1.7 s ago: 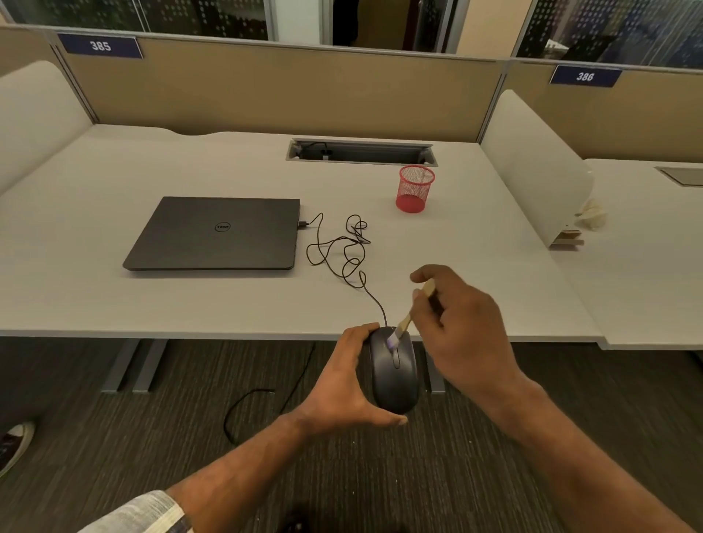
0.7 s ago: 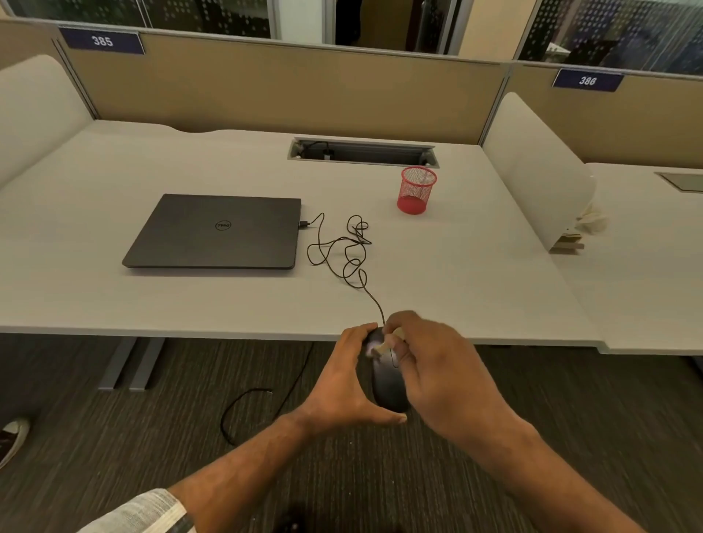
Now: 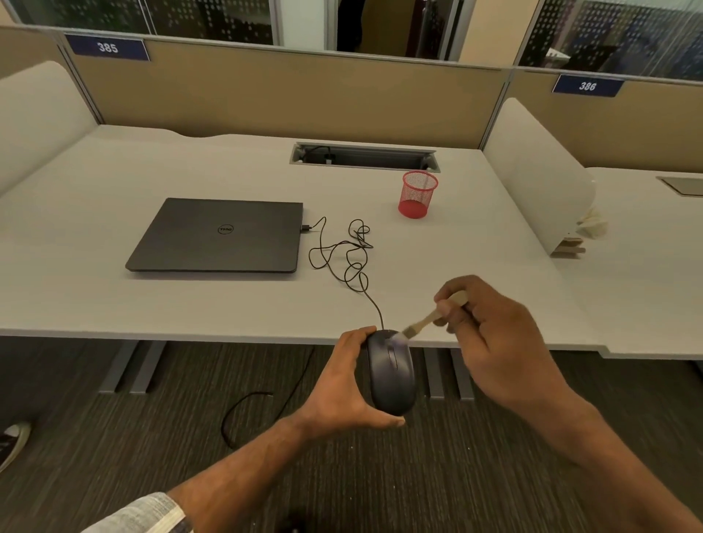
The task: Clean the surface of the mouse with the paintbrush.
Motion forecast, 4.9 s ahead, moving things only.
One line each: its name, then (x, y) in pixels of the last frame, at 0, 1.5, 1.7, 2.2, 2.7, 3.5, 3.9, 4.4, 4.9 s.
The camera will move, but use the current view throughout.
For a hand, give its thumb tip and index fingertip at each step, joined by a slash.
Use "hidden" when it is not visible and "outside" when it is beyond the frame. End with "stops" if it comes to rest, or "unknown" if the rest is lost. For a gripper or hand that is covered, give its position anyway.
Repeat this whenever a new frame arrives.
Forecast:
black wired computer mouse: (391, 373) (390, 373) (393, 375) (393, 376) (386, 370) (385, 363) (386, 360) (380, 352) (380, 352)
small wooden-handled paintbrush: (427, 320) (427, 304) (432, 312) (441, 315) (452, 322) (407, 341) (393, 356) (382, 377) (403, 376)
left hand: (402, 416)/(376, 328) (402, 417)/(378, 329) (403, 422)/(380, 329) (403, 422)/(380, 329) (398, 417)/(373, 326) (398, 408)/(371, 321) (397, 404)/(372, 317) (399, 401)/(371, 314) (398, 400)/(367, 315)
right hand: (441, 302)/(435, 300) (447, 284)/(439, 284) (453, 289)/(446, 293) (462, 291)/(455, 295) (472, 297)/(464, 299) (415, 345)/(407, 337) (406, 361)/(395, 352) (386, 375)/(378, 373) (417, 370)/(407, 370)

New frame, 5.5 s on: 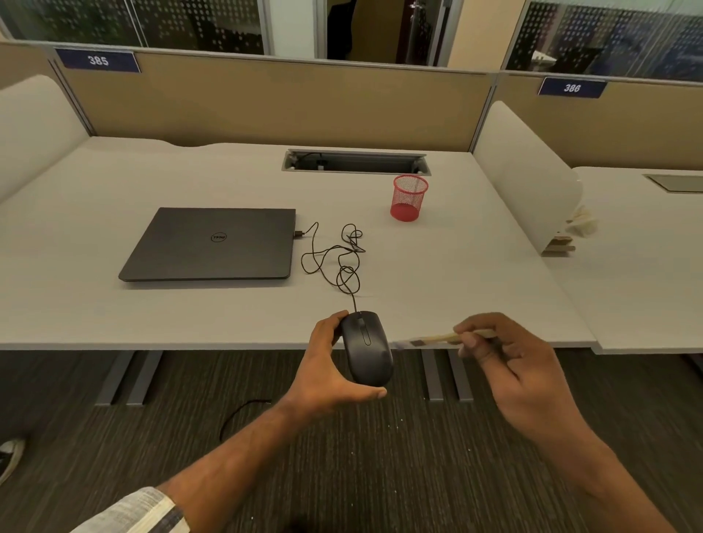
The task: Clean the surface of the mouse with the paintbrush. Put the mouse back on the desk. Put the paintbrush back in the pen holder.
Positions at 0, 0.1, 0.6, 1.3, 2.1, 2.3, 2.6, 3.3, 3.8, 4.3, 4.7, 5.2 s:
black wired computer mouse: (367, 348) (369, 348) (360, 342) (363, 343) (340, 323) (349, 323) (364, 315) (401, 268) (394, 272) stops
small wooden-handled paintbrush: (442, 340) (440, 328) (433, 329) (411, 299) (393, 294) (389, 281) (395, 271) (419, 234) (410, 241) (417, 234) (434, 198) (431, 161)
left hand: (382, 393)/(349, 313) (384, 394)/(353, 312) (377, 389)/(345, 308) (375, 387)/(351, 307) (348, 362)/(331, 290) (354, 363)/(341, 290) (371, 352)/(355, 284) (415, 296)/(387, 249) (405, 297)/(383, 253) (397, 282)/(372, 248) (367, 268)/(360, 246) (369, 263)/(355, 240)
right hand: (468, 340)/(455, 332) (462, 334)/(451, 322) (459, 318)/(448, 315) (433, 282)/(426, 286) (414, 311)/(405, 307) (396, 306)/(388, 303) (402, 295)/(396, 294) (427, 252)/(424, 252) (420, 261)/(416, 259) (424, 254)/(422, 253) (437, 215)/(434, 215) (429, 169)/(422, 168)

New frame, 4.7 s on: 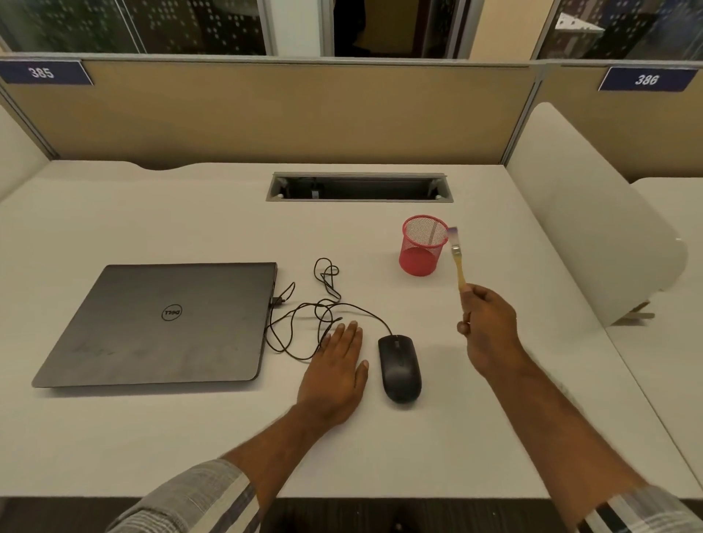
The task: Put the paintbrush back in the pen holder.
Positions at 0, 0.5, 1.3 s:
small wooden-handled paintbrush: (458, 264) (455, 207) (432, 221)
right hand: (462, 290)/(458, 289) (451, 217)/(441, 216) (432, 240)/(451, 232)

